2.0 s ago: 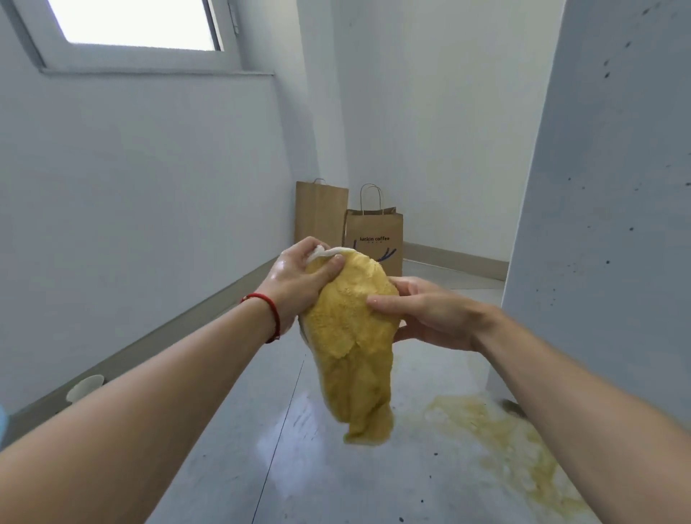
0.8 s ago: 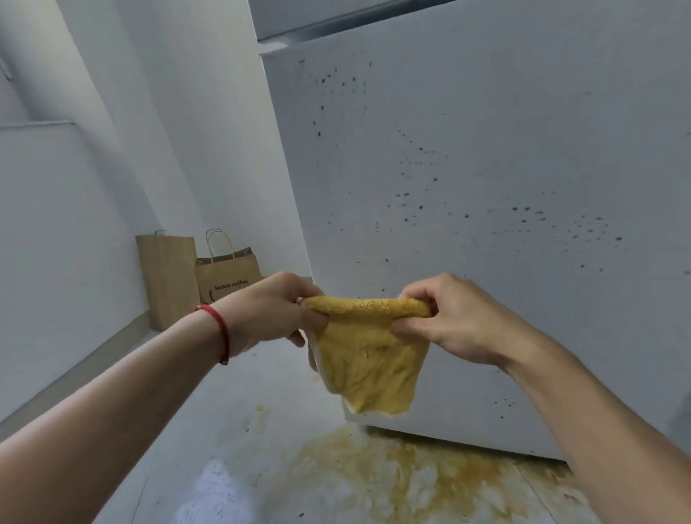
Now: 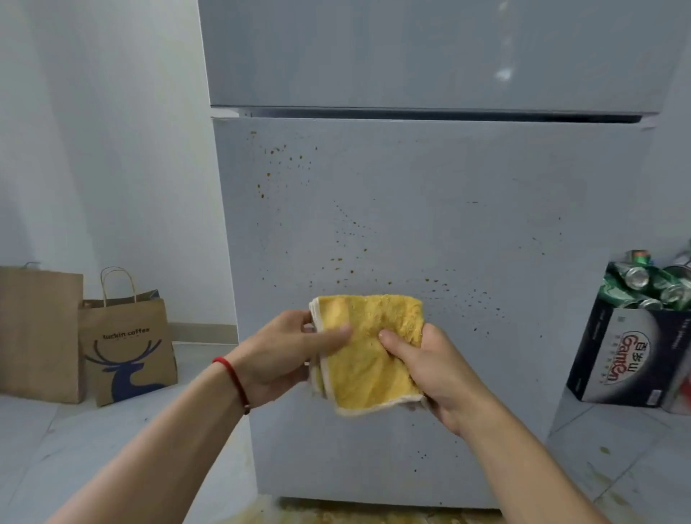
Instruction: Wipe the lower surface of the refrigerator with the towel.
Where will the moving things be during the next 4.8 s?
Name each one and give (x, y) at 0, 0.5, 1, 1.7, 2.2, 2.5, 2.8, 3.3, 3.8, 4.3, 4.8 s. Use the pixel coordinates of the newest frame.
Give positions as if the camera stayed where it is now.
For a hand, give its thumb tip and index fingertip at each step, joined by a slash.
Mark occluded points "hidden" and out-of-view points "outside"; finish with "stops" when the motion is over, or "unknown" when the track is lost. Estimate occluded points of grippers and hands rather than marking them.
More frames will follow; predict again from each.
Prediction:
yellow towel with white trim: (367, 351) (363, 326) (320, 170) (375, 151) (324, 156) (551, 162) (586, 196) (611, 182) (309, 171) (422, 228) (270, 251)
left hand: (348, 324)/(353, 333) (297, 250)/(314, 239) (233, 173)/(230, 149) (197, 123)/(205, 113) (268, 159)/(279, 134) (380, 182)/(391, 144) (416, 184)/(430, 140) (370, 204)/(384, 169) (239, 258)/(234, 222) (209, 262)/(180, 275) (236, 261)/(217, 241)
right hand: (378, 329)/(374, 334) (429, 285)/(363, 286) (288, 201)/(303, 145) (344, 180)/(352, 124) (293, 204)/(278, 149) (504, 182)/(538, 128) (574, 157)/(641, 168) (581, 157)/(652, 135) (275, 206)/(272, 142) (379, 236)/(426, 200) (249, 294)/(234, 245)

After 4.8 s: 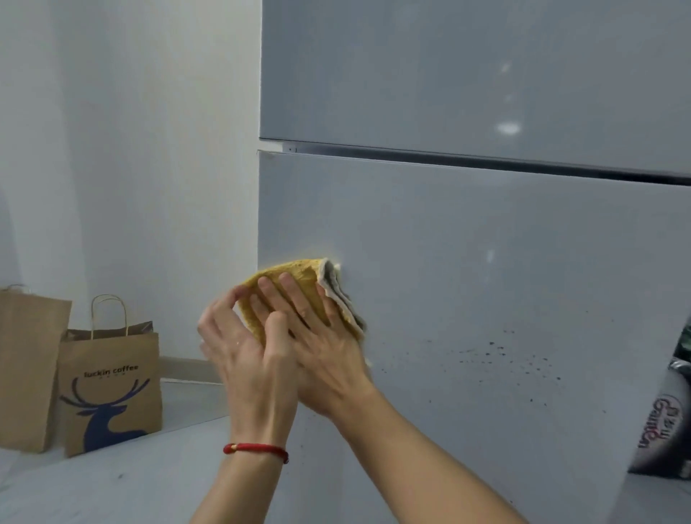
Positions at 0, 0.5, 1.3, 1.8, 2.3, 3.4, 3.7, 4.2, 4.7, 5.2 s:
yellow towel with white trim: (302, 297) (623, 342) (658, 344) (369, 195) (462, 306) (573, 379) (437, 364) (383, 380) (566, 415) (625, 432)
left hand: (276, 313)/(251, 287) (396, 341)/(376, 281) (438, 331)/(425, 243) (308, 296)/(270, 223) (244, 339)/(228, 289) (266, 377)/(257, 340) (252, 387)/(250, 348) (262, 386)/(275, 379) (397, 406)/(408, 400) (375, 411)/(389, 406)
right hand: (274, 345)/(264, 288) (575, 335)/(636, 311) (630, 322)/outside (316, 238)/(327, 161) (404, 336)/(433, 276) (519, 378)/(571, 346) (381, 356)/(434, 323) (350, 400)/(359, 356) (532, 396)/(584, 391) (623, 419)/(665, 428)

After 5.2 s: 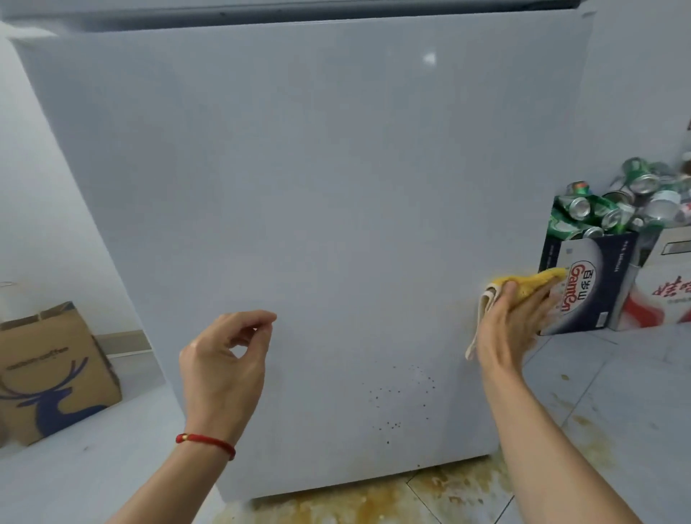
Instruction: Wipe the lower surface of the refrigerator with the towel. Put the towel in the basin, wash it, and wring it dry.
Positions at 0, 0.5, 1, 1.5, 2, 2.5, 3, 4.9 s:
yellow towel with white trim: (520, 294) (255, 306) (116, 438) outside hidden hidden hidden hidden
left hand: (265, 326)/(275, 318) (80, 369)/(95, 362) outside outside unknown
right hand: (516, 282)/(555, 283) (217, 335)/(213, 288) (62, 449)/(45, 445) outside unknown

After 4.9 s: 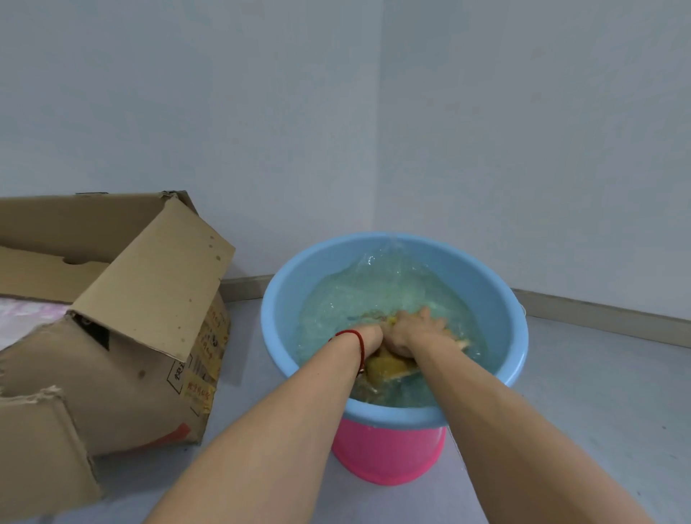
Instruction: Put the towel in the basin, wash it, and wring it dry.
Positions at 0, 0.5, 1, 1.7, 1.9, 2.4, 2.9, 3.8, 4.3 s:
yellow towel with white trim: (389, 357) (385, 332) (383, 330) (379, 283) (383, 289) (409, 290) (385, 323) (390, 307) (400, 305)
right hand: (388, 323)/(405, 320) (403, 310)/(420, 303) (369, 302)/(383, 319) (375, 306)/(385, 278) (397, 295)/(397, 272) (439, 252)/(411, 256) (389, 352)/(392, 342) (392, 332)/(405, 331) (391, 272)/(379, 303)

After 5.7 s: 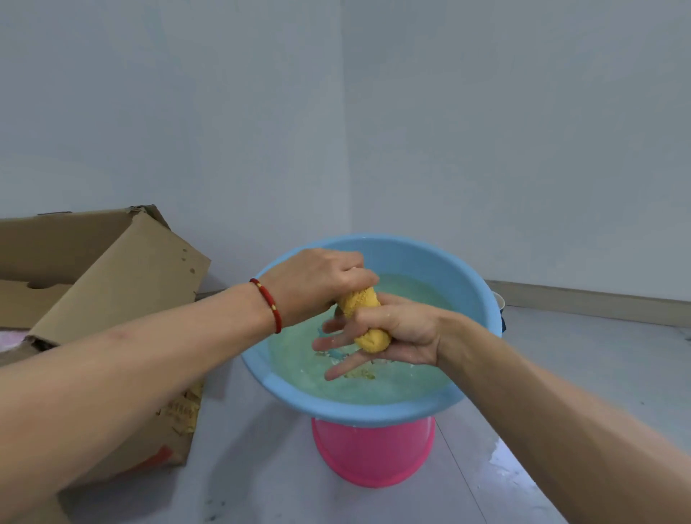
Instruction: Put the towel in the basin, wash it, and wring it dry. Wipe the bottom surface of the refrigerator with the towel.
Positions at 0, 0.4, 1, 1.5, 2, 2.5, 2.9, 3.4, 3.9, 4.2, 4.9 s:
yellow towel with white trim: (365, 316) (355, 319) (366, 313) (369, 330) (348, 311) (358, 311) (358, 320) (562, 313) outside outside hidden
left hand: (343, 282)/(363, 284) (335, 309)/(341, 310) (374, 349)/(361, 335) (356, 281)/(367, 285) (326, 287)/(329, 296) (344, 322)/(340, 322) (356, 350)/(361, 345) (548, 306)/(557, 287) outside outside unknown
right hand: (340, 335)/(324, 316) (357, 334)/(360, 333) (375, 325)/(373, 296) (370, 329)/(346, 339) (333, 342)/(349, 339) (373, 311)/(360, 292) (371, 316)/(357, 295) (533, 352)/(555, 344) outside unknown

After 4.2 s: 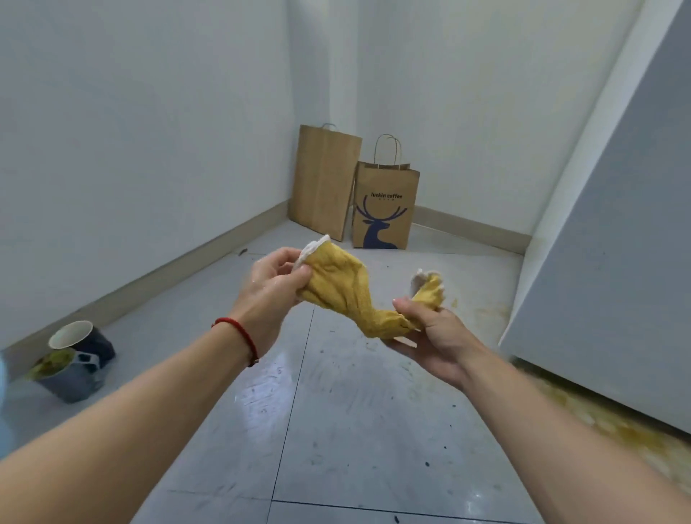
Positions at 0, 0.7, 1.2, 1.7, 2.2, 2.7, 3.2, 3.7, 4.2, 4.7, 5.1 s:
yellow towel with white trim: (356, 294) (425, 285) (461, 292) (541, 283) (660, 272) (644, 279) (646, 278) (654, 305) outside (577, 241) outside
left hand: (309, 271)/(319, 269) (413, 189)/(408, 208) (444, 250)/(446, 287) (542, 241)/(529, 247) (654, 190)/(631, 208) (624, 249)/(616, 232) (612, 213)/(616, 245) (633, 304)/(617, 272) (545, 255)/(547, 237) (527, 241)/(528, 224) (586, 255)/(578, 229)
right hand: (390, 299)/(391, 306) (433, 273)/(406, 278) (473, 243)/(453, 243) (585, 266)/(571, 263) outside (684, 275)/(681, 264) outside/(653, 263) outside/(652, 285) outside (563, 252)/(551, 225) outside

